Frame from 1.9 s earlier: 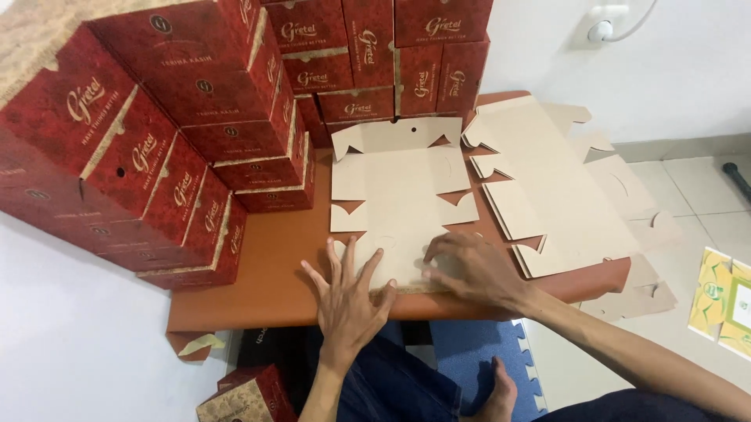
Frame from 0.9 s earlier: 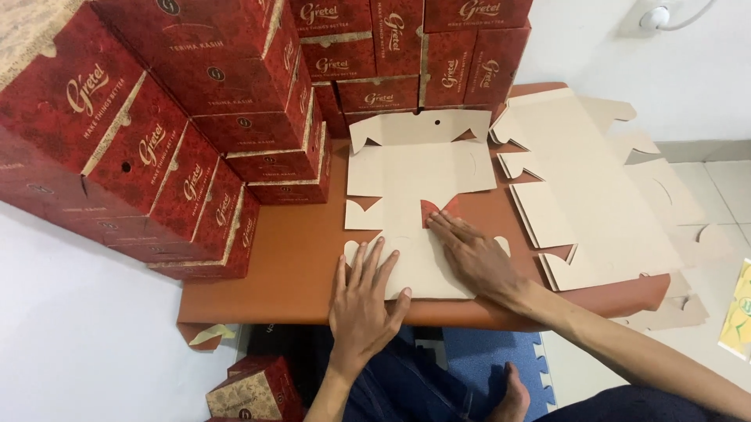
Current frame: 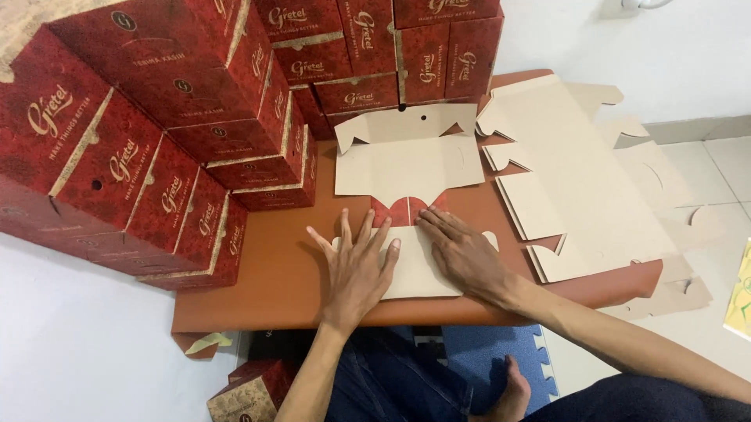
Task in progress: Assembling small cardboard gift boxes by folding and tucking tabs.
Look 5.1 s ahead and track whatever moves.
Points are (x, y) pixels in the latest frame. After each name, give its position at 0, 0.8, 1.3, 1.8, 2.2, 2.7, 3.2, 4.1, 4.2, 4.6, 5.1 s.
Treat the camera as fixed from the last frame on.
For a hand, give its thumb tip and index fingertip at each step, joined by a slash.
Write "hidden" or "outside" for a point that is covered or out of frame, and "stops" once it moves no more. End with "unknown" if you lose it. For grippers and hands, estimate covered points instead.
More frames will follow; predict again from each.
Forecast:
red and tan cardboard gift box blank: (410, 198) (409, 198) (413, 199) (407, 231) (419, 238) (410, 224) (406, 213) stops
left hand: (394, 245)/(390, 224) (387, 252)/(380, 200) (387, 255)/(357, 225) (370, 375)/(367, 263) (349, 325)/(372, 278) (358, 270)/(351, 241) (364, 243)/(333, 204) (390, 253)/(397, 225) stops
right hand: (436, 240)/(416, 220) (429, 236)/(412, 222) (445, 239)/(461, 215) (493, 371)/(431, 282) (498, 323)/(440, 308) (471, 215)/(480, 193) (436, 237)/(430, 210) (450, 198)/(447, 162) (446, 196)/(453, 163) (447, 181)/(451, 147) (442, 197)/(437, 165)

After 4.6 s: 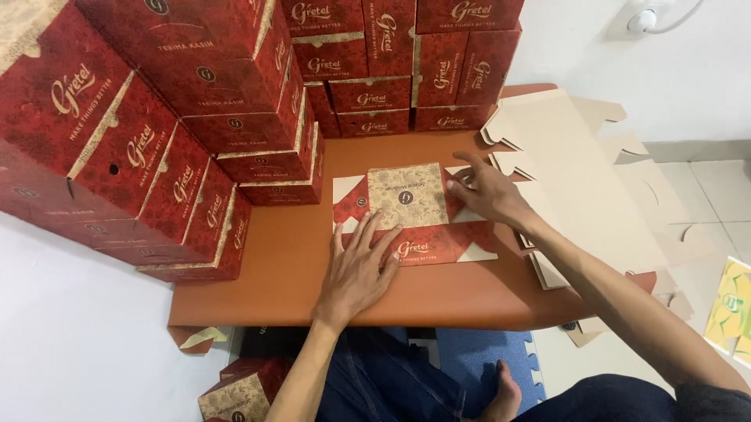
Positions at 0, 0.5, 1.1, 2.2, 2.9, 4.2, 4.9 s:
red and tan cardboard gift box blank: (410, 213) (409, 215) (406, 217) (413, 224) (416, 225) (417, 231) (407, 255)
left hand: (392, 258)/(400, 230) (393, 258)/(399, 228) (392, 257)/(390, 224) (368, 237)/(350, 224) (349, 259)/(384, 234) (407, 281)/(427, 242) (403, 281)/(403, 262)
right hand: (451, 188)/(456, 154) (446, 203)/(443, 172) (418, 243)/(418, 205) (454, 221)/(454, 200) (467, 270)/(434, 242) (442, 210)/(431, 205) (461, 251)/(434, 240)

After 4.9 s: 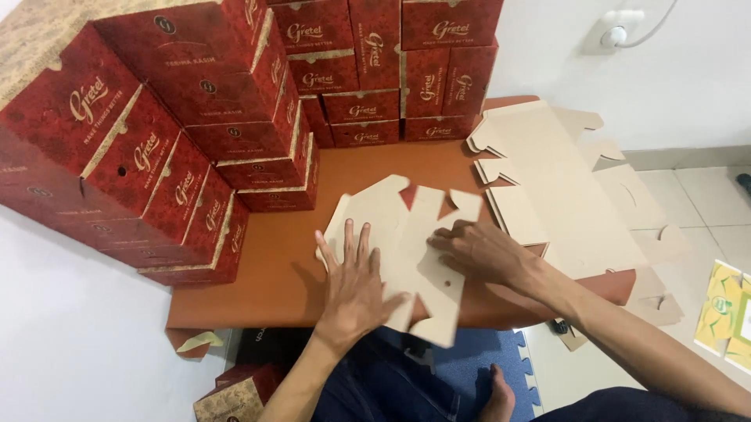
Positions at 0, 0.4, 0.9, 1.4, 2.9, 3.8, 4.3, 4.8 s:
red and tan cardboard gift box blank: (399, 256) (406, 241) (398, 225) (404, 223) (409, 224) (408, 220) (402, 217) (404, 215)
left hand: (395, 280)/(395, 263) (358, 223)/(374, 208) (369, 207)/(374, 177) (385, 268)/(374, 236) (348, 262)/(341, 250) (414, 305)/(383, 262) (356, 286)/(348, 260) (418, 313)/(403, 257)
right hand: (451, 252)/(425, 242) (427, 285)/(423, 264) (417, 282)/(419, 261) (424, 277)/(422, 254) (437, 280)/(428, 278) (425, 312)/(418, 263) (446, 266)/(458, 264) (428, 303)/(422, 251)

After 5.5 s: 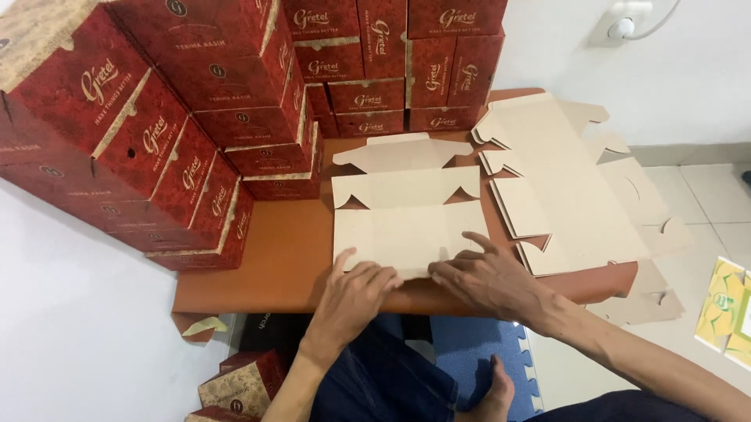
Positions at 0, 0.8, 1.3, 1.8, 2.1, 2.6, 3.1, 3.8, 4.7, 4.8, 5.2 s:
red and tan cardboard gift box blank: (407, 209) (406, 207) (406, 205) (408, 227) (408, 231) (408, 229) (407, 229) (406, 231) (408, 228) stops
left hand: (395, 284)/(395, 278) (408, 256)/(406, 226) (412, 258)/(405, 230) (415, 289)/(417, 266) (416, 293)/(415, 261) (418, 292)/(418, 260) (419, 293)/(416, 264) (363, 227)/(359, 211) (428, 272)/(405, 240) (426, 270)/(405, 239) (402, 272)/(379, 235)
right hand: (442, 284)/(435, 268) (420, 267)/(417, 231) (417, 269)/(416, 231) (443, 301)/(439, 296) (467, 247)/(464, 219) (453, 230)/(460, 195) (433, 250)/(419, 226) stops

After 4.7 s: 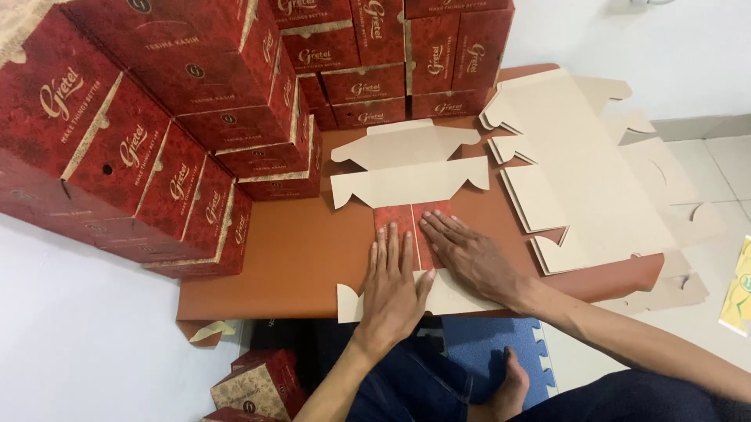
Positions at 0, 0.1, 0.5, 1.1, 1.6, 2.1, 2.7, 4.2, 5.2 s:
red and tan cardboard gift box blank: (412, 220) (412, 220) (412, 218) (413, 221) (417, 217) (415, 231) (444, 200) stops
left hand: (434, 268)/(409, 233) (432, 265)/(409, 232) (406, 266)/(381, 229) (428, 270)/(387, 227) (420, 266)/(377, 224) (371, 267)/(375, 228) (392, 182)/(398, 171) (335, 272)/(372, 263) (417, 241)/(413, 235)
right hand: (433, 244)/(420, 221) (432, 244)/(419, 221) (435, 245)/(420, 221) (427, 253)/(418, 222) (470, 163)/(472, 138) (483, 160)/(464, 148) (518, 239)/(533, 220) (430, 217)/(420, 214) (432, 235)/(426, 225)

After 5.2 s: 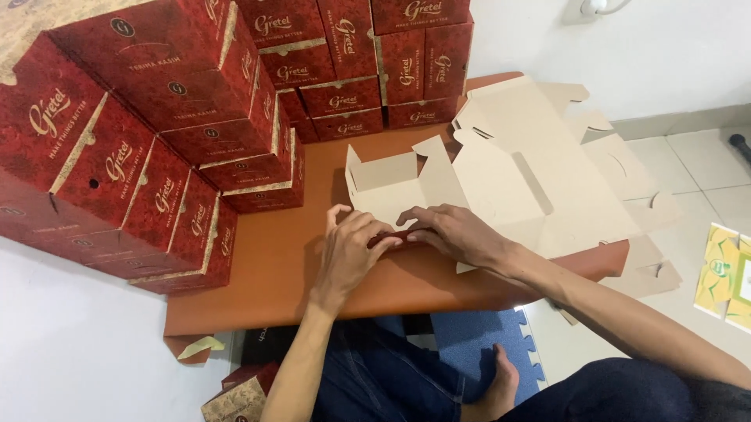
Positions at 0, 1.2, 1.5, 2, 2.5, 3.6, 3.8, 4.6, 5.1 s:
red and tan cardboard gift box blank: (422, 203) (401, 194) (397, 193) (398, 194) (398, 192) (405, 224) (415, 225) (415, 207) (412, 199)
left hand: (397, 241)/(392, 235) (395, 240)/(392, 229) (394, 240)/(390, 227) (395, 241)/(390, 226) (395, 241)/(389, 226) (320, 244)/(339, 210) (335, 247)/(354, 212) (395, 256)/(393, 249) (393, 241)/(402, 222)
right hand: (409, 234)/(404, 225) (421, 227)/(422, 220) (413, 229)/(416, 223) (412, 232)/(413, 222) (402, 241)/(407, 229) (455, 229)/(464, 230) (468, 203)/(466, 210) (480, 269)/(422, 265) (441, 234)/(451, 226)

